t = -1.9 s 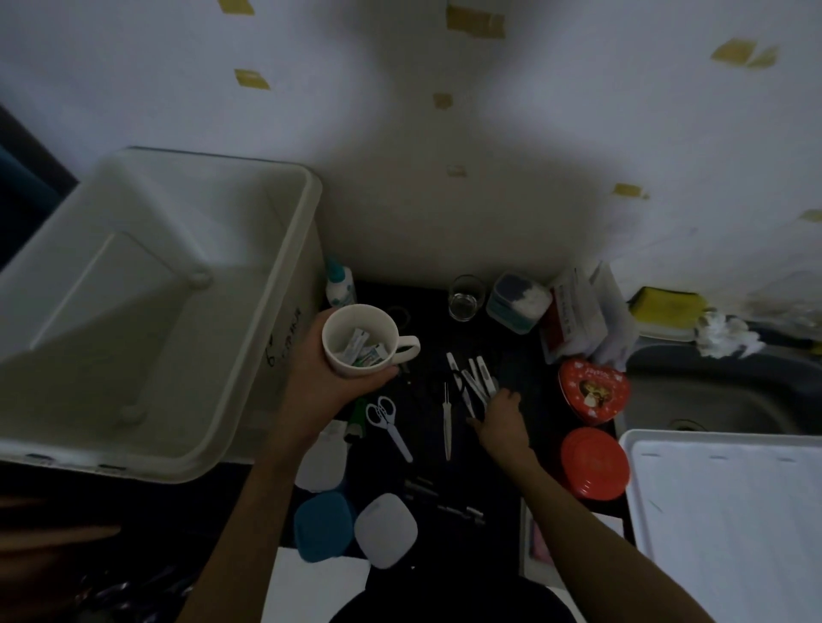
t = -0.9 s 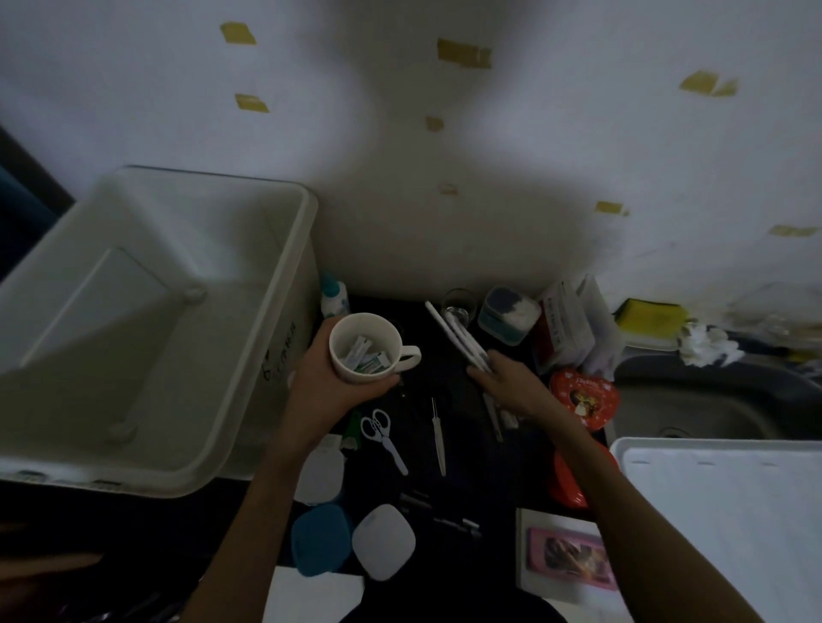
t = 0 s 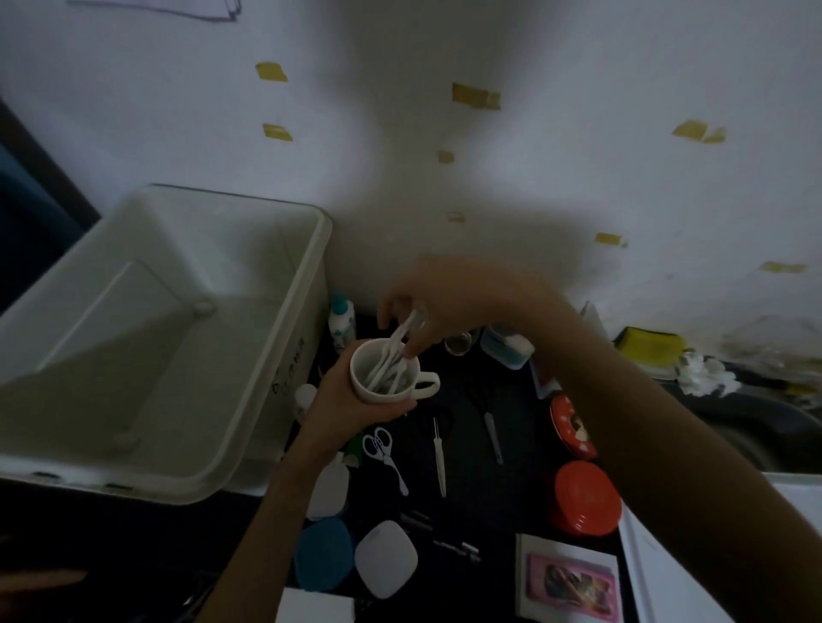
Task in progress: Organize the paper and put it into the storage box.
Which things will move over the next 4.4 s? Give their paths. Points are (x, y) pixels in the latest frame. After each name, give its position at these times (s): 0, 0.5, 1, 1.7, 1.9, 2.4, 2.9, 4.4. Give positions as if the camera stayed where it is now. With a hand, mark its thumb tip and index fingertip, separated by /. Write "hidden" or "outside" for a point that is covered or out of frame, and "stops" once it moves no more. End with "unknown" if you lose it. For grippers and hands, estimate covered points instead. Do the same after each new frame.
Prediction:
white mug: (385, 372) (396, 360) (415, 339) (428, 320) (418, 331) (407, 335) stops
bunch of white toothbrushes: (396, 351) (409, 315) (433, 291) (446, 288) (434, 303) (424, 312) stops
white scissors: (385, 457) (385, 457) (385, 457) (385, 457) (385, 457) (385, 457) (388, 453) (406, 461)
black-handled scissors with bright blades: (438, 450) (438, 450) (438, 450) (438, 450) (438, 450) (438, 450) (438, 450) (482, 402)
left hand: (412, 402)/(392, 344) (419, 393)/(402, 334) (438, 374)/(424, 314) (397, 338)/(383, 319) (386, 354)/(378, 349) (367, 376)/(366, 358) (373, 442)/(375, 431) (479, 417)/(478, 403)
right hand: (401, 349)/(385, 325) (433, 270)/(428, 257) (453, 331)/(449, 337) (450, 327)/(444, 348) (439, 338)/(431, 355) (425, 347)/(416, 360) (391, 464)/(405, 442) (493, 392)/(497, 387)

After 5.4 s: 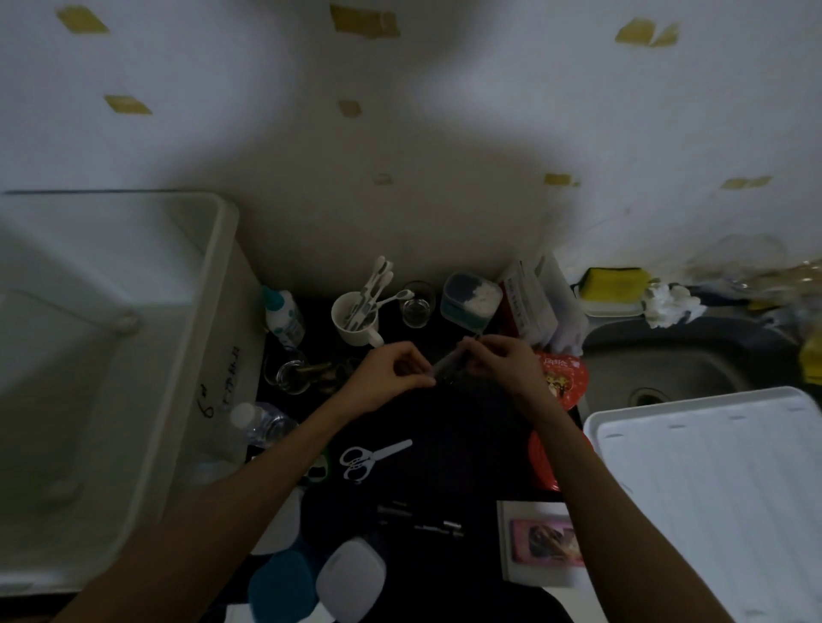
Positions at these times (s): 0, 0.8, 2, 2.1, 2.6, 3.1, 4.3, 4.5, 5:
white scissors: (371, 457) (371, 457) (371, 455) (374, 443) (386, 394) (419, 394) (427, 383) (411, 396) (410, 378)
black-handled scissors with bright blades: (444, 366) (408, 368) (303, 344) (294, 342) (293, 339) (303, 345) (401, 374) (397, 366) (396, 360)
black-handled scissors with grey blades: (455, 358) (409, 354) (301, 338) (292, 338) (290, 336) (302, 341) (390, 368) (395, 365) (395, 359)
small dark scissors: (355, 379) (355, 379) (355, 379) (355, 379) (355, 379) (367, 387) (415, 415) hidden hidden
left hand: (434, 383)/(427, 371) (432, 391)/(415, 365) (321, 334)/(333, 347) (312, 334)/(324, 346) (310, 338)/(328, 343) (319, 348)/(335, 351) (415, 360)/(430, 365) (401, 339)/(440, 352) (416, 343)/(428, 360)
right hand: (467, 342)/(461, 347) (426, 348)/(420, 343) (400, 451)/(403, 438) (402, 442)/(405, 434) (369, 419)/(387, 404) (403, 412)/(408, 408) (427, 322)/(409, 329) (410, 335)/(407, 336) (423, 376)/(413, 389)

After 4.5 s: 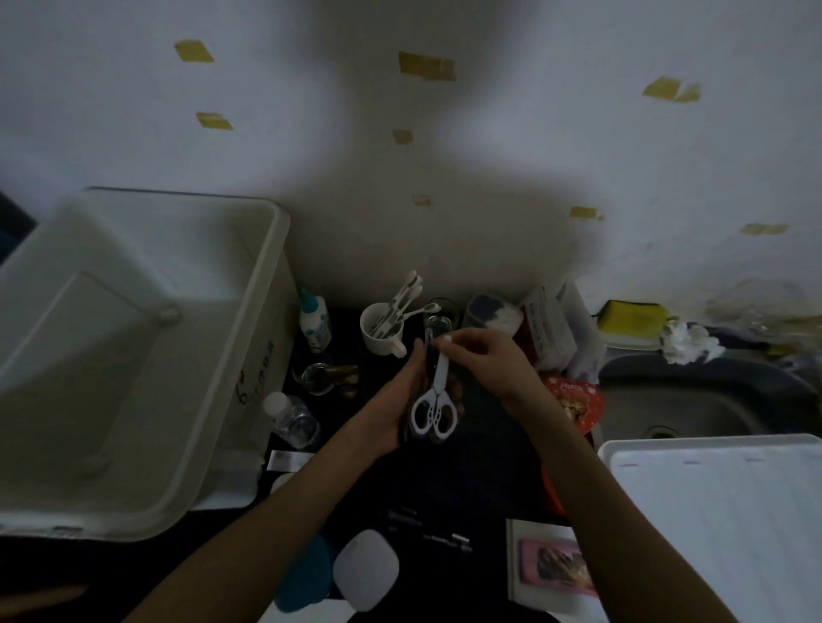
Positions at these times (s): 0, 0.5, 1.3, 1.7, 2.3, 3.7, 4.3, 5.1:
white scissors: (437, 397) (435, 382) (458, 387) (463, 391) (452, 408) stops
black-handled scissors with bright blades: (429, 364) (425, 360) (444, 386) (451, 385) stops
black-handled scissors with grey blades: (424, 367) (423, 363) (447, 388) (453, 385) (462, 381) stops
green bottle opener: hidden hidden hidden hidden hidden (332, 454) (360, 441) (371, 422)
small tape roll: hidden hidden hidden hidden hidden hidden (266, 514) (246, 523)
left hand: (430, 345)/(465, 361) (443, 351)/(452, 368) (424, 381)/(407, 366) (430, 403)/(445, 372) (436, 385)/(440, 379) (255, 484)/(275, 464) (236, 530)/(256, 519) (262, 527)/(254, 506)
right hand: (440, 340)/(436, 342) (448, 381)/(436, 395) (472, 384)/(468, 387) (473, 386)/(476, 387) (463, 399)/(477, 370) (365, 459)/(343, 444) (368, 438)/(359, 424) (321, 466)/(330, 447)

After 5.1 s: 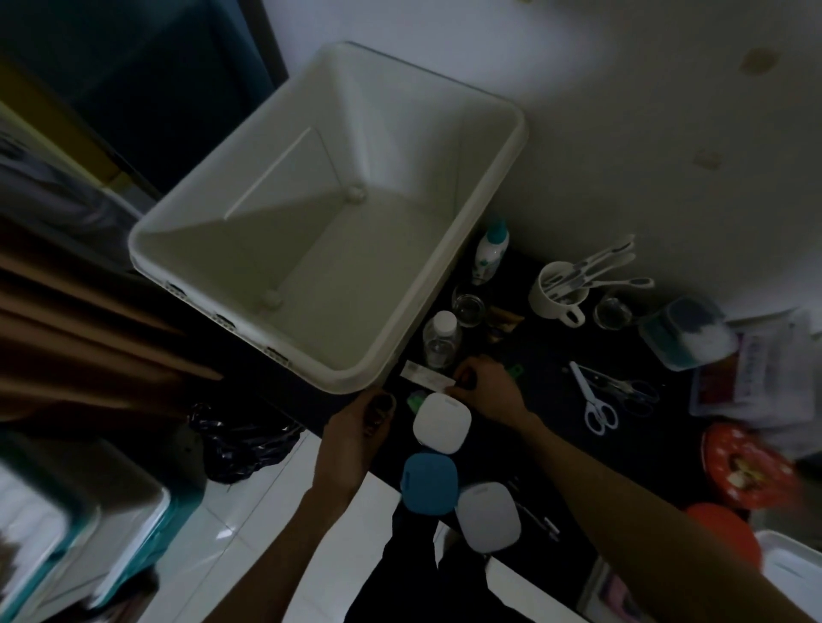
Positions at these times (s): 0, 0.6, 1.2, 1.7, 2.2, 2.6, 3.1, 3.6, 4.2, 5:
small tape roll: (379, 410) (362, 418) (454, 382) (494, 367) stops
small flat white box: (428, 378) (469, 379) (552, 409) (531, 402) stops
small round green piece: (416, 401) hidden hidden hidden hidden (411, 399) (461, 402) (510, 407) stops
small clear glass: (614, 311) (614, 311) (614, 311) (614, 311) (614, 311) (614, 311) (614, 311) (614, 311) (617, 312) (617, 339)
small clear glass: (467, 308) (467, 308) (467, 308) (467, 308) (467, 308) (467, 308) (467, 308) (467, 308) (507, 291) (585, 257)
left hand: (390, 420)/(391, 400) (387, 453)/(388, 410) (535, 376)/(532, 352) (495, 367)/(503, 352) (481, 320)/(477, 308) (474, 316)/(471, 310) (473, 321)/(472, 312) (448, 333)/(465, 310) (479, 298)/(485, 278) (581, 270)/(588, 231)
right hand: (447, 392)/(459, 379) (494, 398)/(501, 376) (542, 432)/(570, 441) (528, 438)/(538, 433) (482, 399)/(467, 386) (435, 407)/(407, 392) (464, 408)/(453, 394) (520, 401)/(519, 385) (616, 319)/(661, 301) (617, 350)/(652, 318)

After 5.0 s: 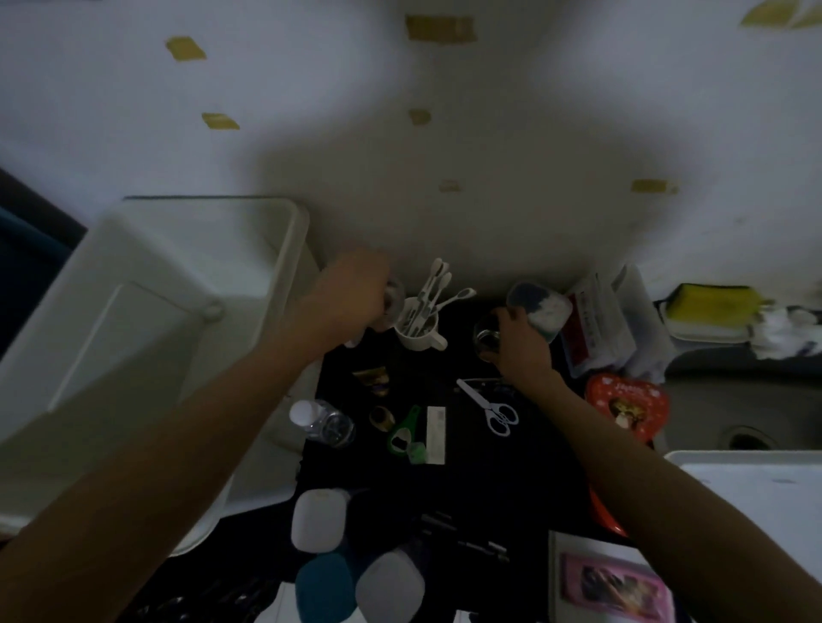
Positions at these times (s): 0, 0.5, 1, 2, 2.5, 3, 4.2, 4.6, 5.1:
small clear glass: (488, 340) (511, 355) stops
small clear glass: (388, 303) (494, 334) (486, 342) (473, 350) stops
clear bottle with white cap: (322, 423) (322, 423) (322, 423) (324, 416) (337, 367) (402, 281) (375, 444) (337, 443) (337, 448)
left hand: (382, 319)/(374, 284) (491, 342)/(489, 327) (476, 353)/(481, 325) (314, 385)/(314, 376) (324, 329)/(324, 326) (409, 263)/(382, 237) (331, 592)/(298, 484) (323, 592)/(298, 498) (309, 541)/(292, 499)
right hand: (482, 355)/(497, 314) (513, 367)/(525, 327) (518, 365)/(534, 319) (380, 373)/(380, 367) (393, 392)/(392, 384) (387, 314)/(415, 261) (370, 475)/(363, 415) (336, 470)/(328, 424) (433, 427)/(429, 415)

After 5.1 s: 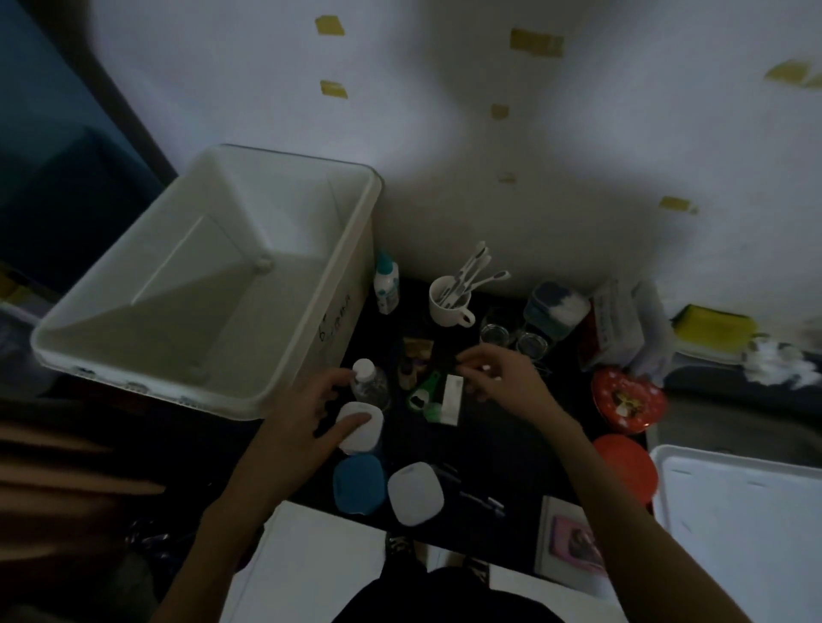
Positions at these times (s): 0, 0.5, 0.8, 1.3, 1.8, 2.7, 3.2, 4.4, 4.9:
white bottle with teal cap: (385, 284) (390, 293) (389, 291) (386, 299) (406, 302) (440, 333) stops
pink picture case: (577, 543) (577, 543) (577, 543) (577, 543) (577, 543) (577, 543) (577, 543) (584, 557) (596, 547)
left hand: (367, 417)/(362, 377) (403, 268)/(396, 245) (389, 267)/(386, 272) (395, 283)/(392, 268) (410, 277)/(394, 268) (448, 321)/(425, 308) (415, 331)/(402, 331) (557, 576)/(530, 556) (590, 557)/(571, 531)
right hand: (464, 372)/(461, 363) (486, 383)/(486, 380) (484, 377)/(482, 375) (457, 345)/(452, 343) (486, 357)/(484, 357) (440, 405)/(457, 385) (551, 442)/(552, 433) (599, 603)/(611, 546) (597, 594)/(612, 556)

